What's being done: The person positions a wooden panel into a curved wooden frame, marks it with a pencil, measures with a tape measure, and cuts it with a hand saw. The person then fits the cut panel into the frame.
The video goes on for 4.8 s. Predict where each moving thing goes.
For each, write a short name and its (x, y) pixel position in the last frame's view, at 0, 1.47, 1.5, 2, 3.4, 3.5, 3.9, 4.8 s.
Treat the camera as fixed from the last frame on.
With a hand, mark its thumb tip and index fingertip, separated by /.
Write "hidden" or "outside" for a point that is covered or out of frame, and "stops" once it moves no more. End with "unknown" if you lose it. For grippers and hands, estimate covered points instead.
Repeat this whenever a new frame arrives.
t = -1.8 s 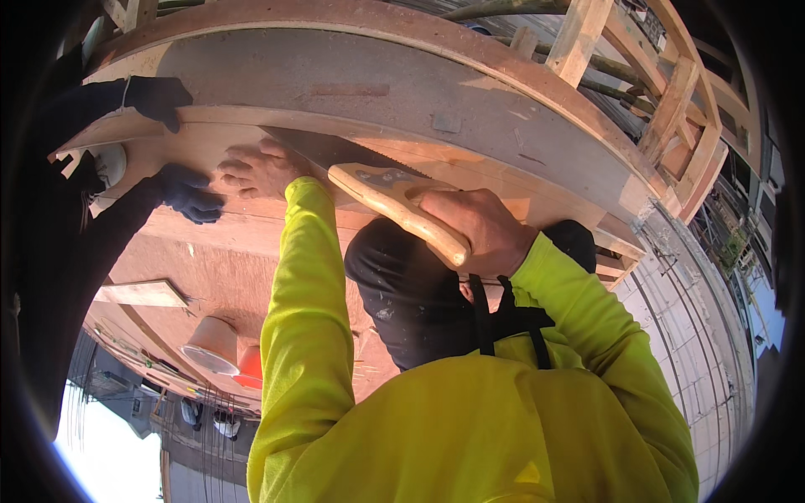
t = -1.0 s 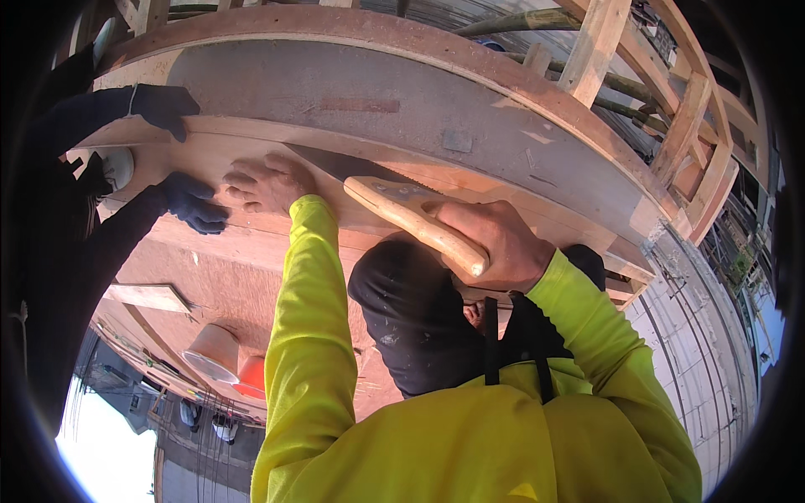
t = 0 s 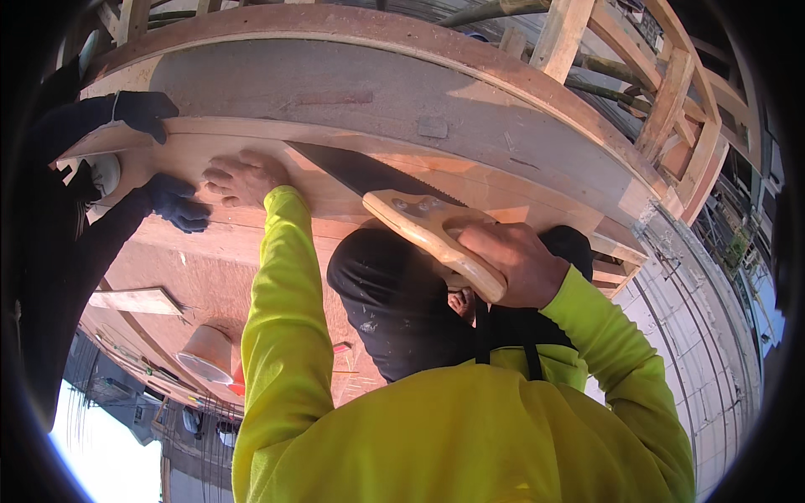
hand saw with wooden handle: (396, 199) (505, 259) (493, 250) (466, 223) (435, 194) (444, 201) (455, 196) (447, 206)
left hand: (244, 154)/(213, 163) (313, 178)/(277, 187) (313, 179)/(277, 186) (310, 172)/(274, 181) (305, 160)/(267, 169) (302, 156)/(265, 167) (297, 143)/(261, 156) (389, 167)/(358, 175)
right hand: (478, 279)/(474, 261) (561, 315)/(561, 300) (555, 311)/(554, 294) (535, 297)/(536, 278) (478, 243)/(476, 225) (481, 234)/(479, 219) (486, 224)/(485, 211) (475, 245)/(482, 222)

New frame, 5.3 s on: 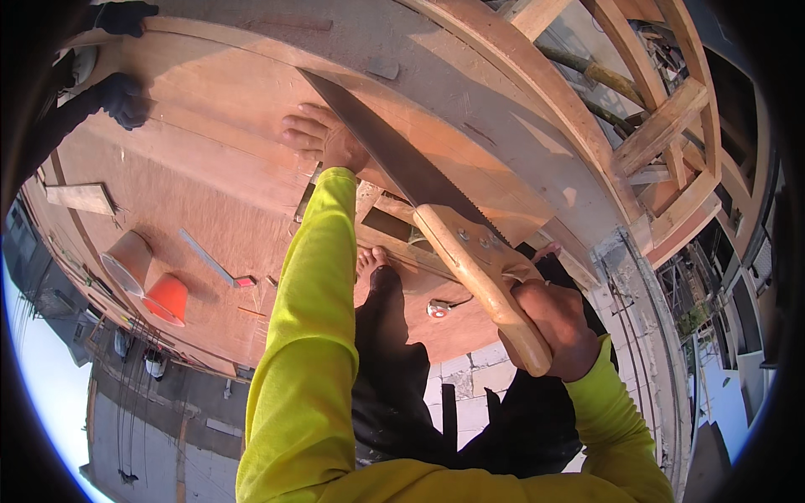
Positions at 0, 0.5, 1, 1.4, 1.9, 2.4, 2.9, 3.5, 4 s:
hand saw with wooden handle: (434, 204) (398, 162) (371, 143) (416, 179) (399, 158) (392, 150) (418, 167) (506, 260) (451, 191)
left hand: (343, 126)/(303, 105) (328, 131)/(298, 107) (338, 120)/(298, 107) (350, 116)/(291, 104) (324, 137)/(293, 101) (346, 118)/(286, 107) (346, 118)/(290, 109) (355, 116)/(290, 103) (351, 122)/(287, 111)
right hand: (479, 295)/(484, 273) (447, 243)/(450, 214) (434, 226)/(436, 198) (461, 257)/(465, 237) (454, 253)/(458, 225) (450, 249)/(456, 220) (466, 260)/(472, 228) (532, 336)/(542, 324) (502, 289)/(511, 270)

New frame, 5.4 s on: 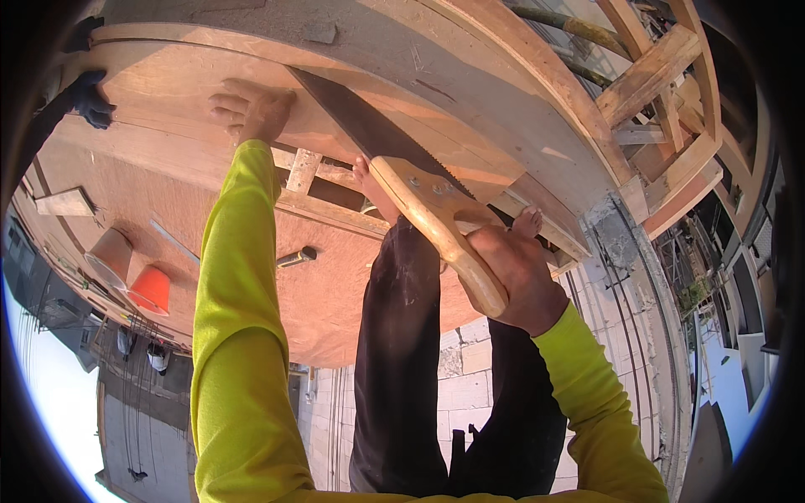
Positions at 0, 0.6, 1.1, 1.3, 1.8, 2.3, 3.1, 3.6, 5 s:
hand saw with wooden handle: (400, 167) (483, 238) (479, 222) (383, 138) (413, 163) (467, 209) (425, 162) (448, 186) (504, 227)
left hand: (283, 81)/(221, 78) (292, 90)/(227, 84) (331, 123)/(262, 93) (328, 118)/(259, 88) (321, 119)/(257, 88) (325, 116)/(257, 87) (329, 128)/(261, 97) (315, 113)/(250, 86) (368, 130)/(295, 100)
right hand: (467, 278)/(472, 264) (523, 319)/(527, 306) (523, 306)/(528, 296) (459, 242)/(464, 228) (483, 255)/(493, 244) (515, 297)/(524, 289) (484, 252)/(490, 235) (506, 285)/(514, 268) (539, 311)/(544, 293)

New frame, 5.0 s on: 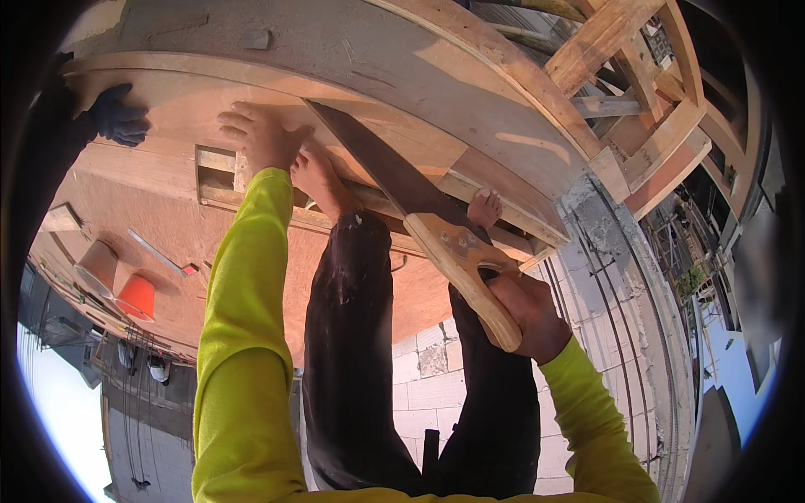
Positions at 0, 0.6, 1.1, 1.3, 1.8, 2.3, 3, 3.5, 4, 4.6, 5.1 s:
hand saw with wooden handle: (424, 207) (455, 221) (426, 182) (433, 206) (482, 246) (502, 264) (432, 187) (491, 252) (516, 270) (468, 202) (458, 196)
right hand: (475, 300)/(477, 280) (497, 300)/(501, 288) (484, 272)/(485, 254) (494, 300)/(496, 282) (524, 326)/(530, 314) (536, 322)/(535, 300) (503, 290)/(507, 274) (544, 350)/(549, 339) (545, 350)/(547, 338) (520, 289)/(521, 269) (513, 285)/(514, 267)

